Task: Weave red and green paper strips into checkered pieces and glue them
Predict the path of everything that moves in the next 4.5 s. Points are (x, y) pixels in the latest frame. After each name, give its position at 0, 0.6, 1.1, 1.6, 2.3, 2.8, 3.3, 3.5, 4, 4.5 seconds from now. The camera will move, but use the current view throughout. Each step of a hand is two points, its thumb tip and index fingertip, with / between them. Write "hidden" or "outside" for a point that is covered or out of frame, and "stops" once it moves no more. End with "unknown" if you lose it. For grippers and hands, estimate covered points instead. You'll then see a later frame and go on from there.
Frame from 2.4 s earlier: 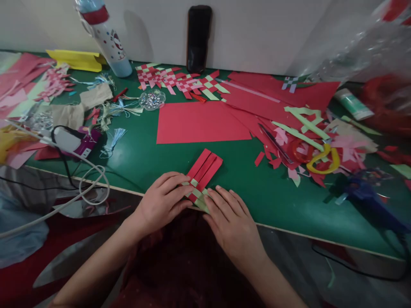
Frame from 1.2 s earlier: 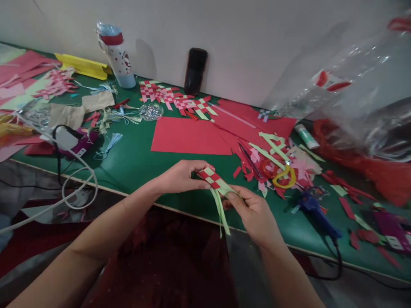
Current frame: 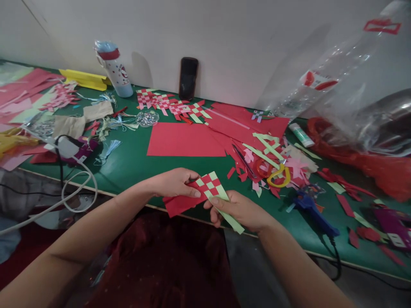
red and green woven paper piece with long strips: (207, 192) (200, 191) (197, 190) (199, 182) (194, 187) (192, 191) (191, 191) (192, 189) (193, 190) (191, 176)
left hand: (203, 196)/(199, 193) (195, 197)/(192, 203) (197, 197)/(194, 202) (195, 185)/(195, 190) (192, 187)/(194, 194) (190, 180)/(191, 188) (198, 182)/(197, 183) (197, 180)/(194, 181) (200, 184)/(200, 183) (195, 173)/(190, 166)
right hand: (209, 197)/(205, 207) (211, 190)/(210, 179) (198, 176)/(197, 181) (198, 188)/(196, 184) (196, 196)/(200, 205) (195, 199)/(201, 208) (197, 195)/(203, 199) (199, 185)/(212, 193) (199, 186)/(216, 192) (235, 160)/(230, 160)

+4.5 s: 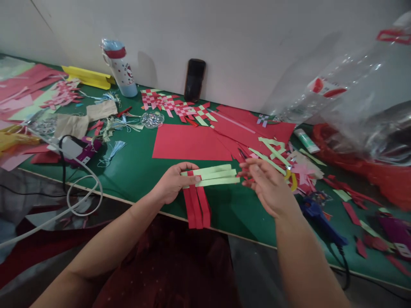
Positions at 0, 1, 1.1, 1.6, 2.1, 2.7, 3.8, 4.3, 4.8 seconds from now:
red and green woven paper piece with long strips: (200, 181) (208, 182) (209, 182) (210, 183) (216, 184) (216, 184) (219, 187) (210, 190) (209, 195)
left hand: (204, 178)/(198, 171) (207, 186)/(198, 167) (206, 186)/(197, 168) (203, 186)/(196, 168) (205, 189)/(201, 176) (205, 185)/(198, 193) (209, 188)/(213, 197) (208, 181)/(204, 182) (209, 188)/(206, 189)
right hand: (246, 167)/(239, 166) (217, 178)/(213, 179) (218, 178)/(214, 178) (214, 179)/(207, 182) (219, 178)/(216, 174) (221, 179)/(220, 171) (224, 178)/(220, 177) (214, 180)/(212, 177) (223, 181)/(222, 191)

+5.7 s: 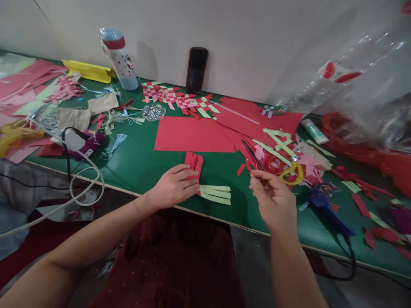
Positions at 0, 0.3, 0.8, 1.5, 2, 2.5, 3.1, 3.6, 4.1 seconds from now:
red and green woven paper piece with long strips: (200, 186) (198, 187) (196, 185) (193, 181) (191, 180) (189, 175) (194, 184) (192, 179) (195, 184)
left hand: (197, 187)/(202, 188) (195, 193)/(199, 189) (184, 215)/(189, 195) (183, 213)/(187, 195) (177, 205)/(187, 195) (176, 203)/(186, 193) (179, 204)/(186, 193) (186, 216)/(192, 192) (182, 214)/(192, 196)
right hand: (251, 179)/(250, 172) (214, 206)/(208, 202) (211, 205)/(206, 198) (197, 189)/(192, 183) (192, 184)/(188, 183) (189, 186)/(182, 179) (205, 174)/(199, 160) (198, 184)/(192, 178) (206, 200)/(198, 195)

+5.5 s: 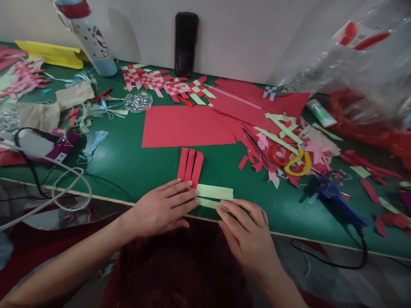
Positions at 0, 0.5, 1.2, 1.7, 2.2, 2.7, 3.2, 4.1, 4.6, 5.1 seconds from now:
left hand: (188, 223)/(198, 203) (186, 207)/(194, 200) (190, 205)/(196, 196) (196, 202)/(197, 198) (195, 201)/(196, 198) (194, 201)/(197, 195) (194, 201)/(200, 191) (195, 200)/(200, 189) (187, 197)/(191, 198) (190, 221)/(192, 197)
right hand: (224, 217)/(217, 208) (234, 211)/(232, 203) (228, 209)/(228, 210) (227, 207)/(229, 200) (230, 208)/(232, 201) (237, 207)/(236, 201) (228, 202)/(231, 199) (231, 202)/(231, 207) (207, 204)/(200, 192) (203, 202)/(196, 192)

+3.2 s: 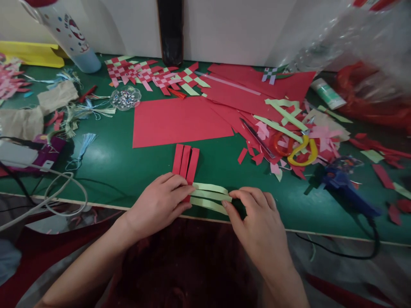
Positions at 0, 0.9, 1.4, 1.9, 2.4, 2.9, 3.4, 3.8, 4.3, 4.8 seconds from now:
red and green woven paper piece with long strips: (193, 184) (193, 183) (191, 183) (191, 182) (187, 178) (185, 178) (195, 178) (210, 188) stops
left hand: (190, 201)/(196, 190) (191, 200)/(196, 188) (181, 198)/(187, 198) (188, 222)/(188, 197) (189, 226)/(190, 197) (188, 228)/(190, 195) (191, 230)/(197, 197) (196, 228)/(206, 199) (194, 221)/(207, 200) (192, 216)/(207, 201)
right hand: (227, 200)/(230, 196) (230, 200)/(231, 205) (204, 204)/(196, 192) (200, 202)/(193, 191) (191, 186)/(182, 175) (188, 177)/(176, 166) (204, 183)/(187, 172) (273, 174)/(262, 156) (349, 194)/(350, 182) (354, 208)/(355, 185)

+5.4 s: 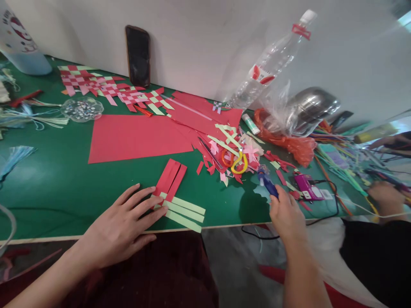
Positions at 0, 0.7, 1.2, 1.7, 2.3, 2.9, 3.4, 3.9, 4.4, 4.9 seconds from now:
blue hot glue gun: (268, 184) (285, 183) (287, 183) (274, 187) (255, 193) stops
left hand: (158, 232)/(170, 209) (157, 232)/(169, 210) (156, 231)/(169, 210) (159, 235)/(170, 208) (156, 233)/(169, 207) (152, 209)/(155, 192) (166, 209)/(172, 200) (165, 208)/(174, 195) (167, 207)/(172, 201) (167, 209)/(173, 201)
right hand: (271, 195)/(274, 185) (284, 194)/(282, 192) (283, 193)/(281, 193) unknown

